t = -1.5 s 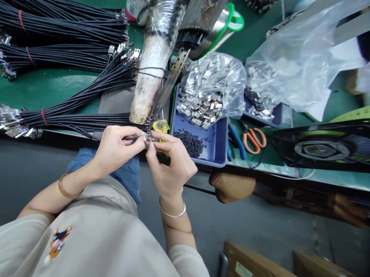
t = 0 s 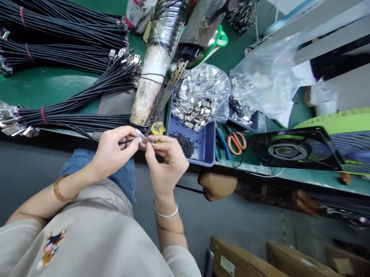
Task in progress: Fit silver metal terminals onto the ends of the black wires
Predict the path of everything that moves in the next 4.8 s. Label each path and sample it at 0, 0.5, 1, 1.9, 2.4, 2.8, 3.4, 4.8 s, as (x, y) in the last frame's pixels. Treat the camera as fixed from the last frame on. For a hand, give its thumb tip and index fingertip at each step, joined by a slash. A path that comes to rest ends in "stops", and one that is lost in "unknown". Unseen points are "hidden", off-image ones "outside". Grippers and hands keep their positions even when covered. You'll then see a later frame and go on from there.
silver metal terminal: (145, 139) (147, 134) (148, 135) (143, 148) (147, 155) (143, 143) (142, 146) (147, 147)
left hand: (139, 141)/(140, 141) (140, 136)/(144, 137) (139, 136)/(144, 137) (137, 149)/(135, 154) (142, 154)/(135, 154) (141, 150)/(135, 152) (137, 149)/(133, 150) (141, 148)/(140, 153)
right hand: (148, 144)/(147, 149) (148, 140)/(147, 144) (148, 145)/(148, 148) (142, 147)/(139, 148) (187, 130)/(183, 137) (179, 134)/(180, 136) (148, 144)/(143, 152) (180, 155)/(179, 148)

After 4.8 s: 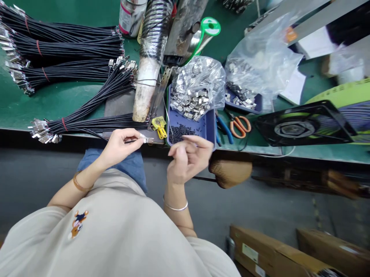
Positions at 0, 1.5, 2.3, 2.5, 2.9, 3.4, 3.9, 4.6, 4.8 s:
left hand: (145, 141)/(145, 145) (145, 136)/(145, 140) (130, 128)/(130, 127) (122, 128)/(126, 128) (129, 143)/(130, 147) (139, 145)/(138, 152) (144, 141)/(143, 139) (152, 141)/(143, 147) (152, 143)/(141, 151)
right hand: (177, 143)/(176, 138) (153, 135)/(153, 141) (191, 117)/(193, 119) (187, 120)/(189, 123) (207, 124)/(203, 127) (199, 122)/(200, 124) (190, 126)/(196, 129) (149, 139)/(147, 141) (149, 142)/(147, 143)

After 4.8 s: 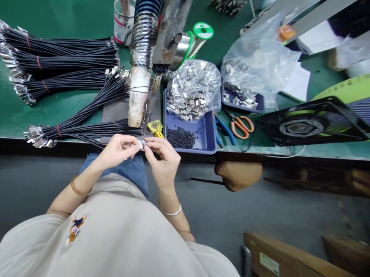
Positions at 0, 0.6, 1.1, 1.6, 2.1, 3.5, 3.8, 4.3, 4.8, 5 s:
silver metal terminal: (144, 142) (153, 138) (147, 143) (144, 136) (147, 133) (145, 137) stops
left hand: (147, 148)/(137, 156) (142, 148)/(137, 149) (143, 144)/(140, 146) (141, 137)/(141, 140) (142, 135)/(142, 138) (142, 138)/(144, 139) (142, 140)/(142, 140) (141, 137)/(141, 137) (141, 140)/(141, 140) (140, 140)/(140, 140)
right hand: (145, 147)/(142, 148) (153, 144)/(152, 144) (151, 148)/(150, 148) (147, 146)/(145, 152) (147, 145)/(145, 151) (148, 144)/(148, 150) stops

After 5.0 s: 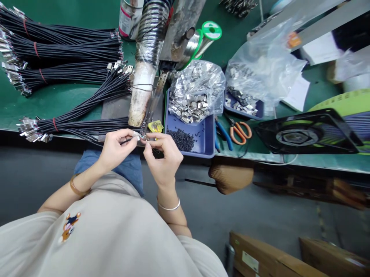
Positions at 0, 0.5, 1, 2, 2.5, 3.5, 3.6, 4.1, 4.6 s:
silver metal terminal: (143, 138) (143, 138) (142, 139) (140, 148) (138, 145) (145, 147) (141, 148) (144, 143) (145, 138)
left hand: (139, 139)/(140, 140) (138, 140)/(139, 141) (139, 140)/(139, 140) (136, 151)/(131, 150) (138, 147)/(134, 148) (138, 151)/(137, 155) (138, 150)/(138, 153) (139, 143)/(139, 147) (140, 137)/(140, 141)
right hand: (148, 143)/(147, 148) (147, 145)/(146, 151) (146, 145)/(145, 152) (180, 130)/(180, 134) (173, 137)/(173, 140) (149, 144)/(150, 140) (148, 146)/(146, 145) (161, 148)/(161, 146) (148, 141)/(148, 145)

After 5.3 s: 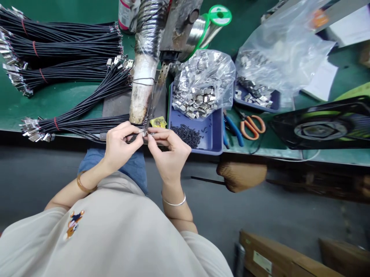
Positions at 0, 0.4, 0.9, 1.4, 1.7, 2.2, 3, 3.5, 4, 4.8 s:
silver metal terminal: (146, 134) (146, 134) (145, 135) (145, 135) (147, 141) (137, 168) hidden hidden hidden hidden
silver metal terminal: hidden hidden hidden hidden hidden hidden hidden (203, 126) (145, 138) (142, 138)
left hand: (140, 134)/(143, 139) (141, 134)/(143, 137) (139, 136)/(141, 141) (139, 135)/(141, 140) (139, 140)/(142, 145) (132, 164)/(134, 170) (131, 134)/(132, 138) (136, 146)/(132, 148) (143, 141)/(137, 148) (140, 146)/(140, 150)
right hand: (150, 136)/(149, 141) (150, 137)/(147, 142) (149, 139)/(147, 144) (148, 138)/(147, 144) (160, 141)/(159, 143) (188, 154)/(187, 142) (196, 121)/(193, 123) (200, 125)/(204, 130) (148, 140)/(145, 143) (145, 143)/(143, 145)

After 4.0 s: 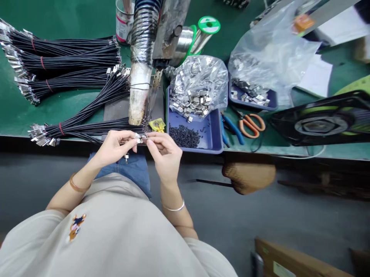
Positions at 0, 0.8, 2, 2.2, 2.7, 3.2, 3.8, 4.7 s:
silver metal terminal: (145, 138) (142, 139) (149, 136) stops
left hand: (143, 142)/(138, 149) (140, 147)/(141, 151) (137, 141)/(138, 144) (139, 138)/(139, 142) (139, 136)/(141, 140) (140, 135)/(141, 139) (139, 137)/(141, 141) (140, 135)/(143, 138)

